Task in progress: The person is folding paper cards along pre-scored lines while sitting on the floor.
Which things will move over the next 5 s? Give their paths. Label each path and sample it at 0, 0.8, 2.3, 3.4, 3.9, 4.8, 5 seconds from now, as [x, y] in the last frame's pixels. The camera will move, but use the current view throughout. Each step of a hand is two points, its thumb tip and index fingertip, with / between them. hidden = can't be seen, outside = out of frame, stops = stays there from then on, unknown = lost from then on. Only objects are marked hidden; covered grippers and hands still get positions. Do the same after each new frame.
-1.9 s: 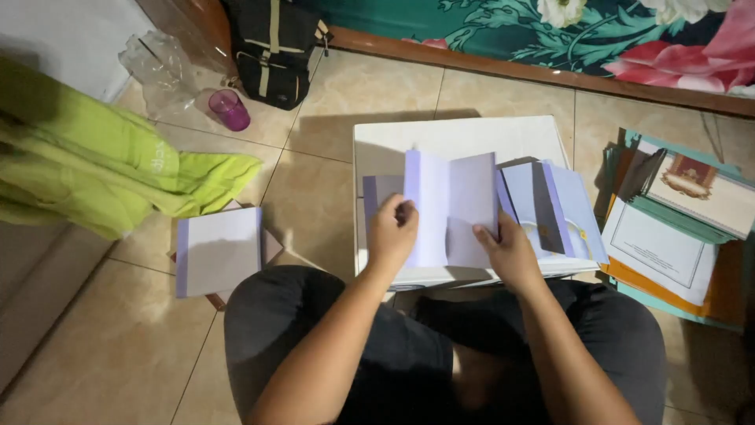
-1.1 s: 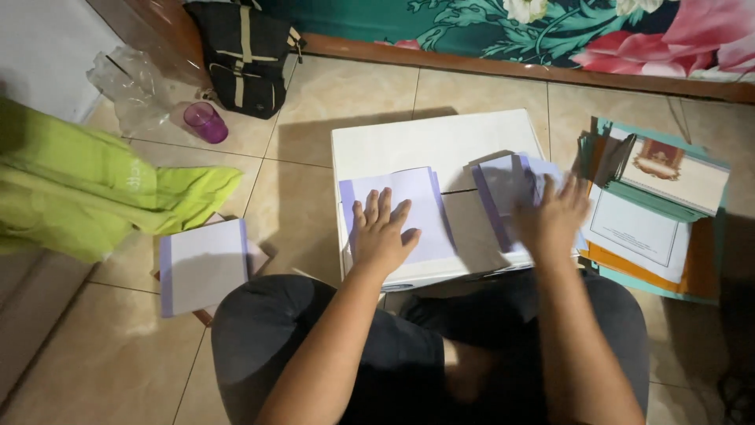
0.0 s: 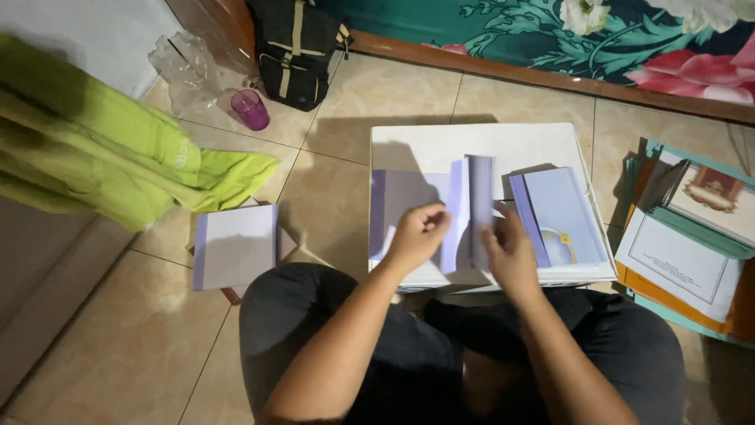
lavender folding card: [471, 213] [421, 217] [428, 217] hidden hidden hidden hidden
lavender folding card: [563, 216] [563, 216] [552, 211] [433, 209] [428, 217] [466, 198] [459, 197]
stack of opened lavender cards: [413, 215] [413, 215] [413, 215] [413, 215] [428, 218] [467, 198] [460, 197]
left hand: [450, 220]/[453, 220] [386, 216]/[368, 204] [418, 222]/[413, 203] [434, 221]/[426, 186] [398, 210]/[368, 183] [429, 205]/[404, 183] [424, 200]/[416, 194]
right hand: [479, 228]/[494, 203] [457, 237]/[471, 215] [520, 226]/[568, 204] [475, 223]/[475, 214] [448, 244]/[469, 219] [493, 223]/[506, 195] [488, 216]/[497, 194]

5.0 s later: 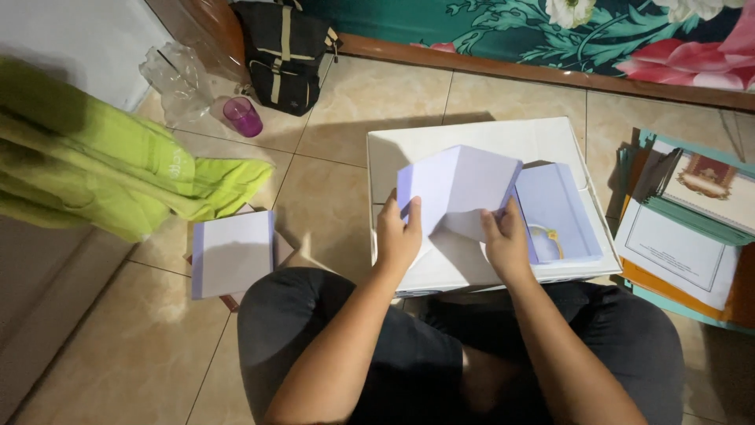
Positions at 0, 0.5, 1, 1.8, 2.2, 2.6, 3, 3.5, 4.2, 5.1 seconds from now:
lavender folding card: [455, 194] [421, 220] [425, 224] [425, 224] hidden hidden hidden hidden hidden hidden
lavender folding card: [557, 213] [557, 213] [546, 208] [530, 194] [437, 206] [421, 220] [421, 225] [421, 225] [421, 225] hidden
lavender folding card: hidden hidden hidden hidden [547, 210] [547, 210] [547, 210] [544, 212] [510, 214] [433, 210]
stack of opened lavender cards: [455, 194] [421, 220] stops
left hand: [420, 199]/[412, 192] [444, 238]/[439, 206] [448, 238]/[437, 208] [450, 232]/[435, 209] [399, 205]/[367, 180] [416, 230]/[427, 205] [440, 235]/[425, 204] [438, 235]/[424, 206] [448, 223]/[435, 213] [385, 198]/[385, 202]
right hand: [485, 212]/[494, 190] [465, 228]/[472, 202] [511, 233]/[555, 199] [584, 201]/[575, 196] [484, 213]/[495, 197] [453, 232]/[456, 213] [509, 224]/[539, 197] [511, 230]/[537, 212] [511, 229]/[513, 232] [490, 234]/[492, 215]

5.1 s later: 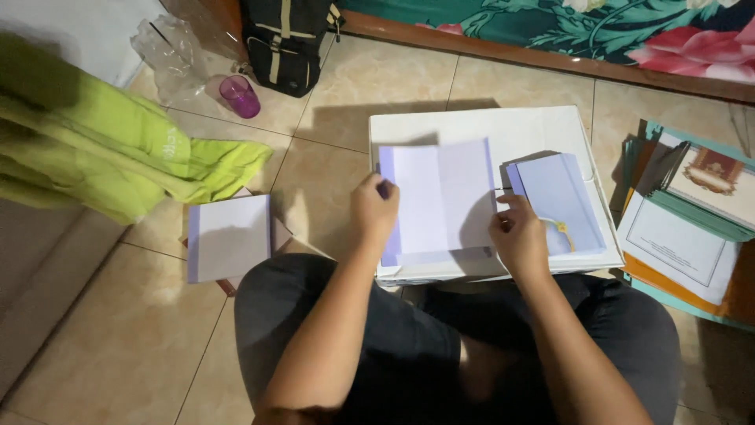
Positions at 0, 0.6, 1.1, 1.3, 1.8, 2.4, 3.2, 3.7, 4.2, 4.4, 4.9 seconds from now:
lavender folding card: [439, 197] [423, 208] [422, 211] [422, 211] [422, 211] [422, 211] hidden hidden hidden hidden hidden
lavender folding card: [558, 204] [558, 204] [558, 204] [549, 203] [551, 205] [478, 208] [443, 209] [429, 210] stops
left hand: [389, 183]/[388, 188] [439, 218]/[429, 190] [439, 218]/[429, 191] [438, 219]/[429, 193] [439, 220]/[430, 193] [464, 212]/[467, 211] [403, 193]/[394, 204] [404, 197]/[381, 152] [449, 228]/[444, 197] stops
right hand: [494, 224]/[496, 204] [478, 227]/[481, 220] [507, 212]/[549, 190] [515, 208]/[546, 191] [512, 215]/[534, 210] [487, 224]/[491, 222] [487, 217]/[497, 194] [477, 216]/[484, 198] [531, 203]/[551, 181] [519, 215]/[561, 183] [507, 215]/[551, 187]

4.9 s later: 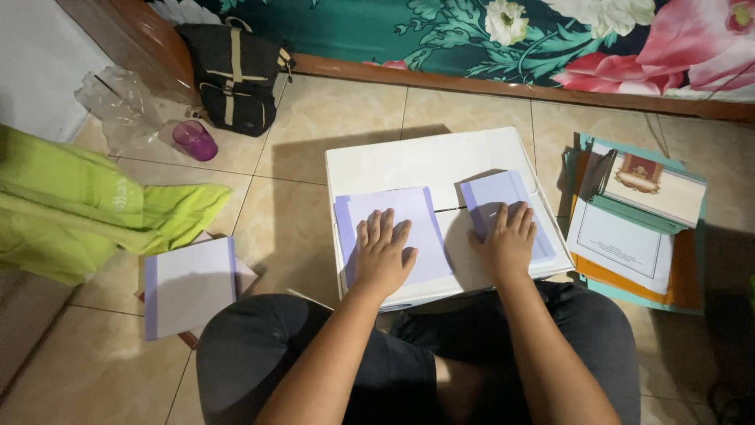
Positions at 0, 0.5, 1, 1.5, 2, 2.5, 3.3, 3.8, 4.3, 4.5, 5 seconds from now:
lavender folding card: [507, 217] [510, 218] [466, 226] [418, 228] [394, 241] [387, 242] [395, 240] [395, 240] hidden hidden hidden
lavender folding card: hidden hidden [510, 221] [510, 221] [510, 221] [510, 221] [506, 217] [492, 221] [412, 213] [394, 238] [389, 241]
left hand: [416, 251]/[407, 224] [415, 251]/[406, 224] [421, 235]/[413, 230] [398, 230]/[400, 231] [360, 238]/[338, 208] [389, 243]/[376, 219] [390, 243]/[385, 219] [392, 243]/[387, 221] [365, 228]/[358, 219] [365, 248]/[335, 206] [406, 249]/[396, 223]
right hand: [469, 235]/[506, 205] [486, 226]/[499, 220] [473, 240]/[476, 238] [430, 246]/[440, 226] [434, 252]/[439, 236] [395, 236]/[390, 204] [477, 238]/[519, 205] [525, 218]/[522, 216] [478, 212]/[467, 224] [444, 230]/[445, 225] [437, 247]/[439, 226]

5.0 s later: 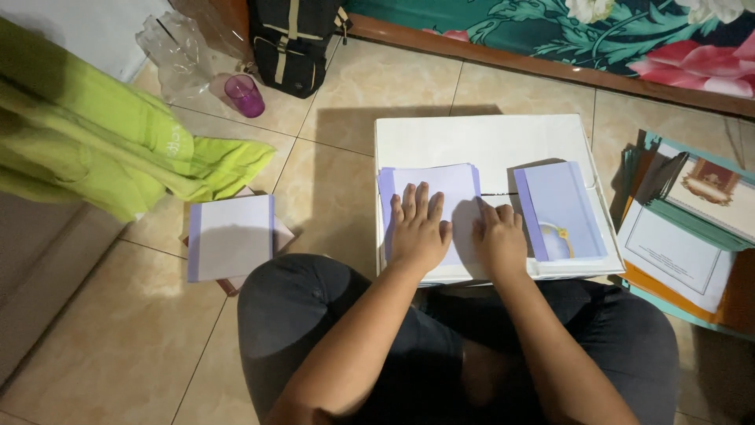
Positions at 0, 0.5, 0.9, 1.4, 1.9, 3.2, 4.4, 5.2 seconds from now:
lavender folding card: [431, 214] [428, 213] [437, 211] [473, 199] [471, 190] [437, 209] hidden hidden
lavender folding card: [560, 211] [560, 211] [560, 211] [560, 211] [560, 211] [560, 205] [456, 199] [438, 211]
stack of opened lavender cards: [431, 214] [431, 213] [446, 211] [482, 197] [476, 190] [435, 211] stops
left hand: [448, 224]/[440, 196] [402, 196]/[383, 195] [402, 199]/[394, 190] [428, 201]/[408, 175] [425, 197]/[412, 188] [454, 226]/[445, 197] [416, 196]/[400, 185] [419, 217]/[412, 198]
right hand: [478, 226]/[484, 206] [472, 226]/[484, 211] [472, 228]/[479, 214] [501, 214]/[514, 188] [500, 206]/[511, 187] [528, 216]/[572, 197] [516, 198]/[512, 204] [465, 230]/[481, 209]

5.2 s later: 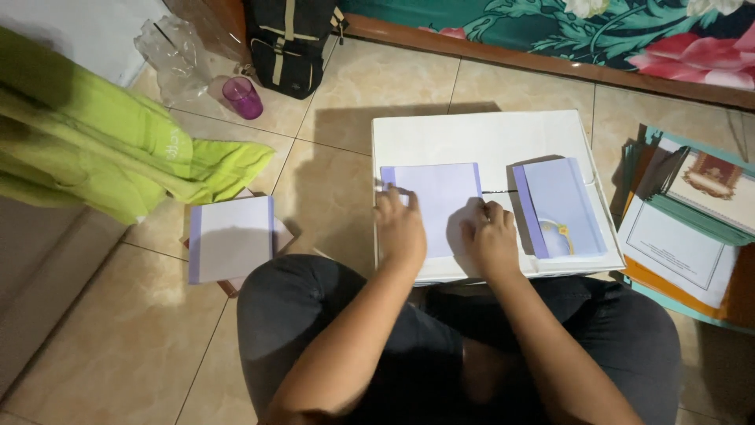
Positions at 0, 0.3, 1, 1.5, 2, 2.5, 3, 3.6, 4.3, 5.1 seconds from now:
lavender folding card: [559, 208] [559, 208] [557, 204] [554, 204] [457, 206] [443, 205] [431, 208] stops
left hand: [416, 216]/[409, 197] [451, 224]/[437, 196] [445, 221]/[434, 194] [447, 223]/[436, 196] [454, 199]/[447, 233] [401, 193]/[396, 203] [434, 213]/[420, 189] [427, 215]/[414, 189] [421, 210]/[414, 183] [433, 222]/[437, 204]
right hand: [462, 228]/[479, 207] [456, 231]/[475, 203] [511, 217]/[566, 189] [553, 208]/[554, 210] [449, 234]/[464, 200] [487, 213]/[496, 200] [484, 218]/[486, 208] [436, 210]/[430, 176] [532, 217]/[557, 186] [521, 225]/[554, 205]

